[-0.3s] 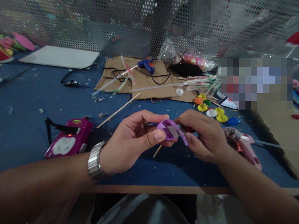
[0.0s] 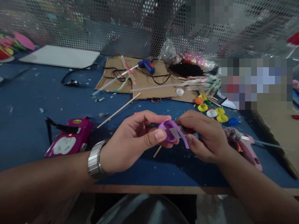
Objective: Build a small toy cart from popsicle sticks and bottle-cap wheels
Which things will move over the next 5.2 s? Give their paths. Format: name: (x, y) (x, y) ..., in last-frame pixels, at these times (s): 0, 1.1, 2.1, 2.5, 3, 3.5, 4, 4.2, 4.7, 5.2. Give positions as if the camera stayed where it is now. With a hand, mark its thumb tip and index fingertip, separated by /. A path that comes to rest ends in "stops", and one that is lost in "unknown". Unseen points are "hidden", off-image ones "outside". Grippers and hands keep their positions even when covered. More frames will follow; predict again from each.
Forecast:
purple bottle cap: (168, 131) (168, 132) (168, 131) (159, 118) (165, 129) (167, 132) (168, 134) (170, 135) (169, 135) (167, 138)
red utility knife: (187, 131) (188, 132) (188, 130) (187, 124) (198, 127) (194, 129) (193, 129) (194, 125) (198, 132) (192, 139)
thin purple plastic strip: (184, 139) (185, 142) (185, 142) (173, 124) hidden hidden hidden hidden hidden hidden
left hand: (168, 135)/(170, 123) (167, 129)/(171, 125) (165, 129)/(170, 124) (159, 117)/(159, 113) (174, 136)/(165, 124) (174, 136)/(166, 128) (174, 134)/(168, 130) (176, 135)/(170, 132) (174, 136)/(166, 130) (181, 145)/(171, 142)
right hand: (181, 137)/(174, 130) (181, 137)/(176, 131) (183, 135)/(175, 129) (178, 130)/(174, 122) (173, 131)/(172, 133) (174, 129)/(175, 135) (175, 127)/(176, 133) (173, 123)/(175, 129) (174, 130)/(172, 132) (175, 134)/(172, 136)

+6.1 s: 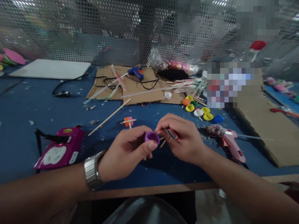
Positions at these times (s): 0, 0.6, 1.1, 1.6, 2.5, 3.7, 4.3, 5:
red utility knife: (173, 134) (173, 142) (173, 141) (177, 133) (172, 134) (173, 130) (173, 136) (174, 135)
left hand: (162, 142)/(156, 148) (160, 143)/(154, 143) (159, 143)/(154, 149) (162, 145)/(157, 151) (160, 141)/(152, 149) (159, 138)/(155, 152) (155, 136)/(152, 147) (150, 125)/(151, 147)
right hand: (160, 133)/(157, 137) (161, 137)/(157, 141) (164, 136)/(158, 139) (163, 130)/(159, 133) (158, 137)/(156, 135) (162, 129)/(159, 131) (160, 135)/(153, 135) (168, 132)/(158, 134)

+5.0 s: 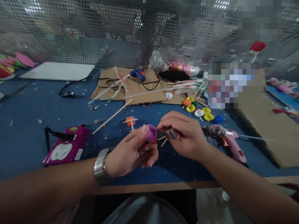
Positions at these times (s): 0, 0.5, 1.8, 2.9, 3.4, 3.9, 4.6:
purple bottle cap: (151, 132) (155, 137) (156, 143) (154, 147) (151, 150) (151, 137) (153, 147)
red utility knife: (174, 134) (171, 137) (174, 146) (178, 148) (180, 156) (180, 138) (175, 144)
thin purple plastic strip: hidden hidden hidden hidden hidden (158, 132) (172, 161)
left hand: (151, 123)/(151, 145) (158, 141)/(156, 137) (162, 145)/(152, 139) (161, 149)/(152, 144) (159, 151)/(149, 154) (165, 147)/(154, 136) (167, 164)/(152, 146)
right hand: (168, 131)/(158, 132) (162, 135)/(159, 135) (165, 141)/(159, 142) (166, 140)/(158, 145) (166, 142)/(159, 148) (162, 137)/(159, 138) (159, 145)/(162, 150)

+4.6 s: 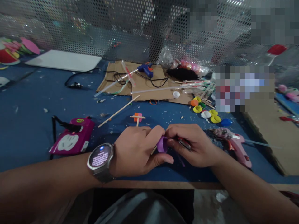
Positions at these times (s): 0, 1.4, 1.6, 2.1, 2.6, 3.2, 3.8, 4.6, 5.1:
purple bottle cap: (162, 144) (161, 153) (167, 155) (163, 146) (164, 136) (174, 135) (167, 126) (163, 124) (163, 124)
red utility knife: (185, 143) (205, 136) (193, 121) (185, 115) (184, 135) (186, 132) (179, 124) (186, 112) (212, 95)
thin purple plastic strip: (180, 160) (201, 159) (190, 144) (176, 125) hidden hidden hidden (170, 123) (170, 123)
left hand: (178, 162)/(160, 143) (172, 160)/(163, 163) (172, 167)/(173, 159) (166, 146)/(169, 142) (163, 136)/(161, 128) (168, 147)/(166, 127) (170, 162)/(163, 163) (157, 150)/(155, 150) (159, 151)/(156, 152)
right hand: (168, 143)/(170, 147) (180, 135)/(184, 145) (175, 120)/(176, 124) (173, 114)/(174, 114) (166, 140)/(161, 128) (173, 136)/(169, 134) (171, 126)/(168, 123) (179, 115)/(176, 109) (205, 97)/(199, 93)

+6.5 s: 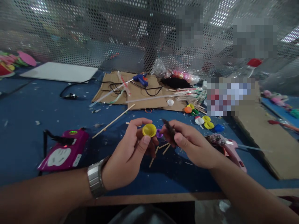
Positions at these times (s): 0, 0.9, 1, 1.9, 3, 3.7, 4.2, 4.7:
red utility knife: (171, 132) (167, 155) (167, 158) (166, 158) (167, 155) (176, 139) (170, 140) (171, 144)
yellow bottle cap: (149, 131) (147, 141) (146, 143) (144, 143) (148, 143) (155, 165) (159, 179) (141, 166)
left hand: (150, 135)/(152, 125) (159, 156)/(153, 140) (161, 160)/(151, 143) (164, 161)/(149, 144) (144, 140)/(156, 144) unknown
right hand: (168, 134)/(161, 136) (154, 174)/(165, 164) (155, 177)/(166, 167) (155, 178)/(162, 168) (156, 174)/(167, 166) (169, 151)/(162, 146) (166, 150)/(159, 146) (164, 154)/(161, 150)

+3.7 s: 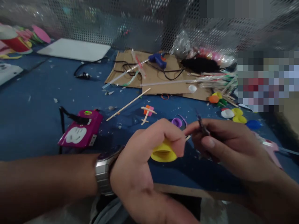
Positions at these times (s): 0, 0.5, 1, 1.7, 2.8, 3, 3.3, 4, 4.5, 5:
red utility knife: (205, 131) (197, 131) (196, 135) (189, 138) (189, 145) stops
yellow bottle cap: (174, 156) (176, 171) (162, 156) (163, 126) (163, 133) (162, 133) (164, 132) (165, 133) (164, 133) (163, 135)
right hand: (194, 143)/(183, 137) (191, 143)/(181, 136) (187, 146)/(182, 141) (180, 148)/(180, 146) (179, 161)/(182, 153) (179, 160)/(182, 152) (178, 158)/(180, 150) (177, 160)/(178, 149) stops

